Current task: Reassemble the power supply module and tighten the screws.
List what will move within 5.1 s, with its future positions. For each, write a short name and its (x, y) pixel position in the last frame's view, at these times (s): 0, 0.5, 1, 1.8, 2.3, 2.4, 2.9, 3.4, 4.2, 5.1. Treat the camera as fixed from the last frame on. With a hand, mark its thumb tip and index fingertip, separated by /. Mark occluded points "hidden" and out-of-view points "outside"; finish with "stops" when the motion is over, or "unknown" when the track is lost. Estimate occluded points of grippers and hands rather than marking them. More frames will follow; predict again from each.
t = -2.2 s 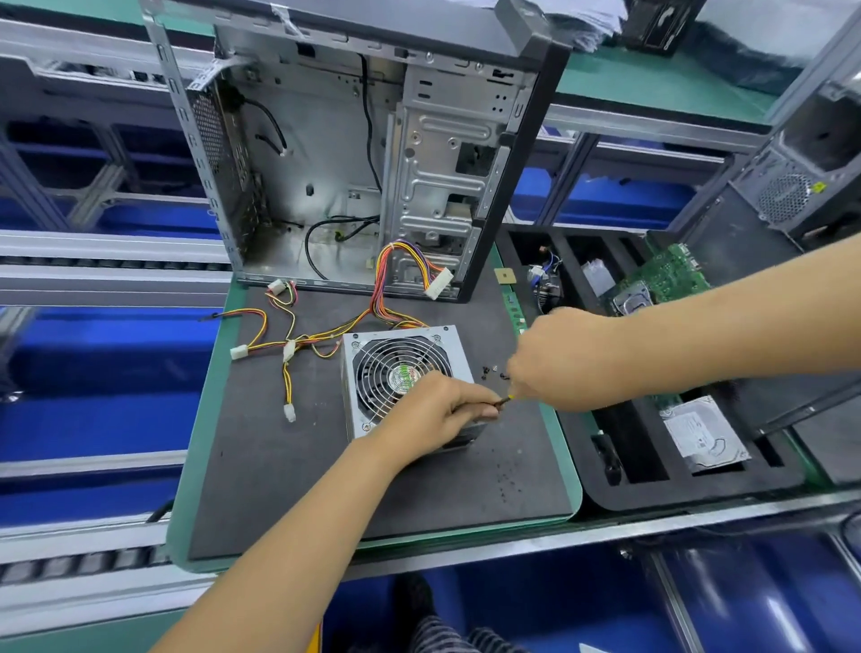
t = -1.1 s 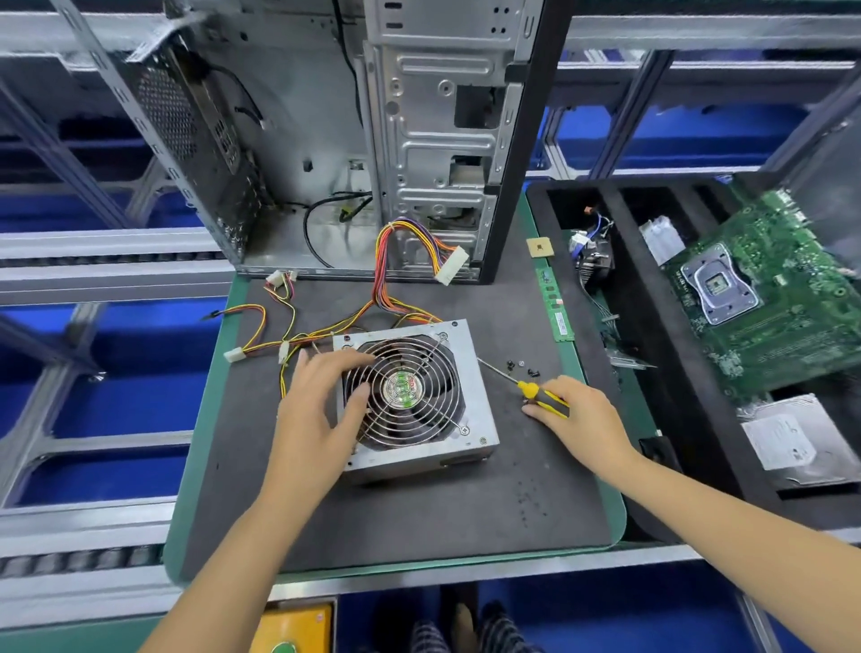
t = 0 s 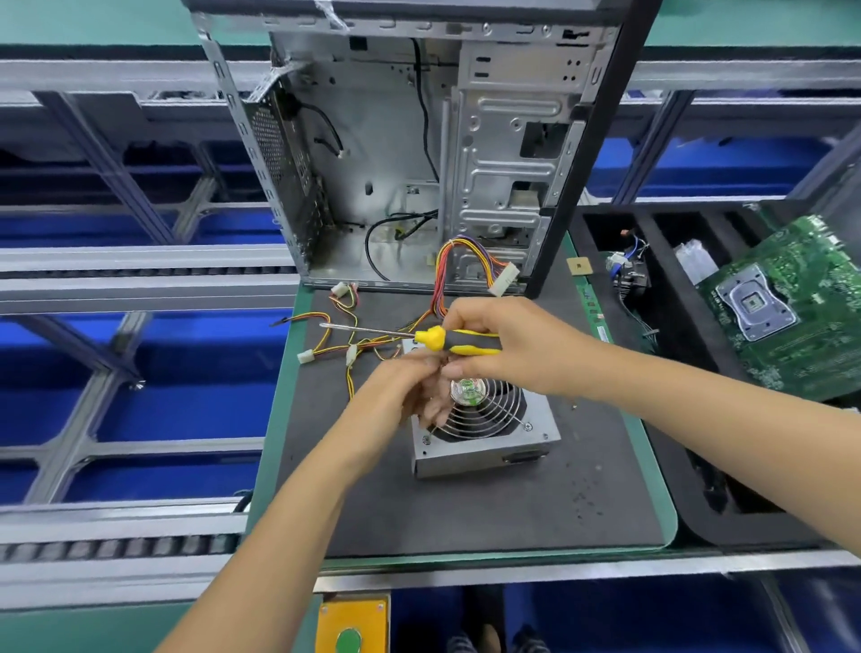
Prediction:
yellow and black screwdriver: (430, 338) (463, 331) (475, 327) (493, 318) (503, 368) (500, 382) (469, 403) (460, 407) (455, 408) (444, 414)
left hand: (441, 357)/(443, 398) (392, 371)/(405, 365) (380, 334)/(387, 320) (401, 330)/(411, 313) (427, 457)/(425, 402) (430, 461)/(428, 411) (434, 456)/(433, 431) (427, 455)/(425, 434) (432, 454)/(424, 447) (432, 455)/(425, 447)
right hand: (438, 372)/(442, 350) (461, 351)/(475, 345) (476, 347)/(481, 344) (496, 311)/(488, 339) (511, 374)/(514, 370) (501, 390)/(508, 374) (459, 402)/(470, 380) (450, 409)/(464, 383) (447, 407)/(458, 382) (443, 411)/(430, 384)

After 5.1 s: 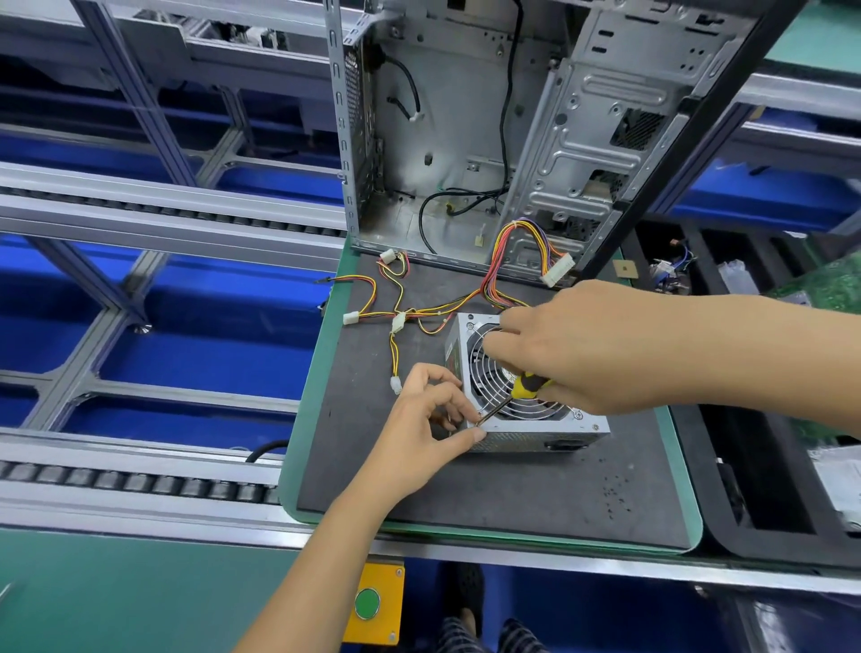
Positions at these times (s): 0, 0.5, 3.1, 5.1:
yellow and black screwdriver: (522, 388) (523, 384) hidden (500, 385)
left hand: (484, 430)/(479, 421) (479, 429)/(479, 423) (481, 433)/(481, 420) (503, 406)/(501, 397)

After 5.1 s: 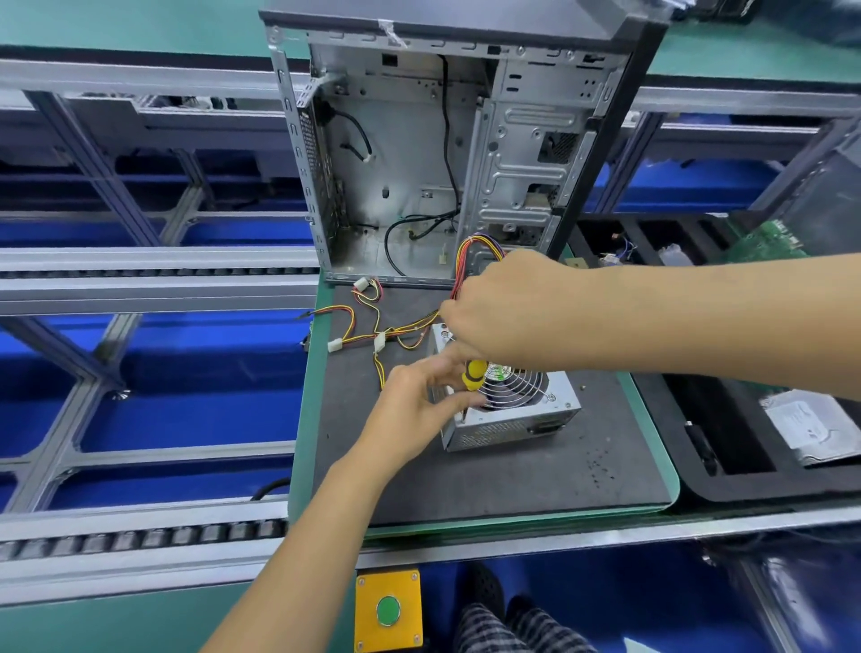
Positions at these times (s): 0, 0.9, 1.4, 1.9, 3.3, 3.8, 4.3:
yellow and black screwdriver: (474, 374) (482, 378) (477, 384) (479, 388) (476, 392) (488, 396) (535, 406)
left hand: (482, 397)/(479, 389) (479, 399)/(478, 393) (481, 402)/(473, 399) (481, 406)/(477, 396) (488, 404)/(497, 399) (478, 396)/(486, 405) (501, 409)/(515, 411)
right hand: (461, 331)/(478, 317) (445, 347)/(516, 313) (438, 344)/(504, 333) (448, 339)/(477, 335) (497, 353)/(510, 352) (518, 355)/(515, 355) (527, 391)/(551, 416)

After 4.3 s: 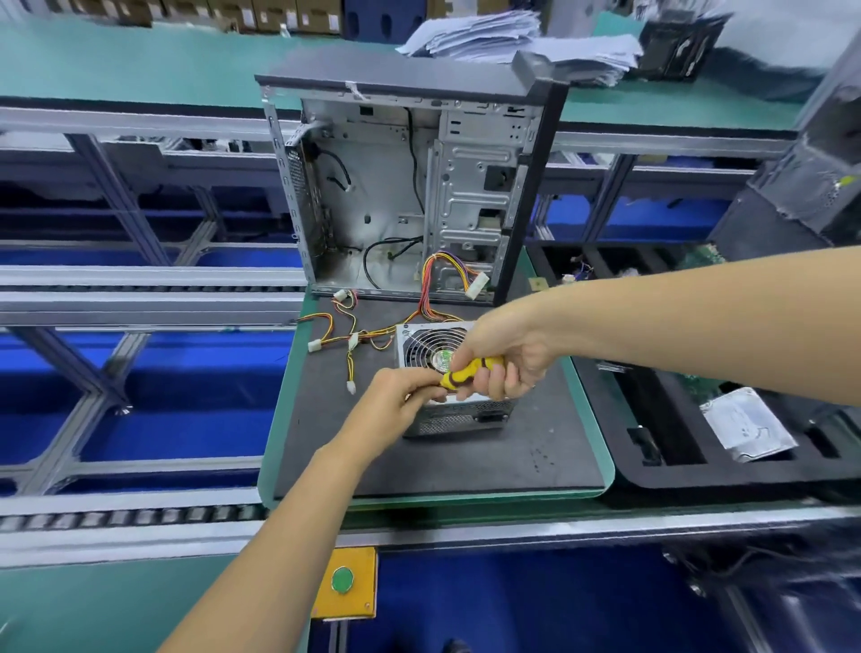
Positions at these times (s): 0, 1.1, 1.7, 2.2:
yellow and black screwdriver: (457, 377) (213, 601) outside outside
left hand: (439, 388)/(451, 389) (190, 596)/(196, 607) (161, 622)/outside (261, 593)/(271, 617)
right hand: (454, 367)/(468, 384) (304, 578)/(311, 558) (334, 586)/(353, 576) (351, 569)/(359, 561)

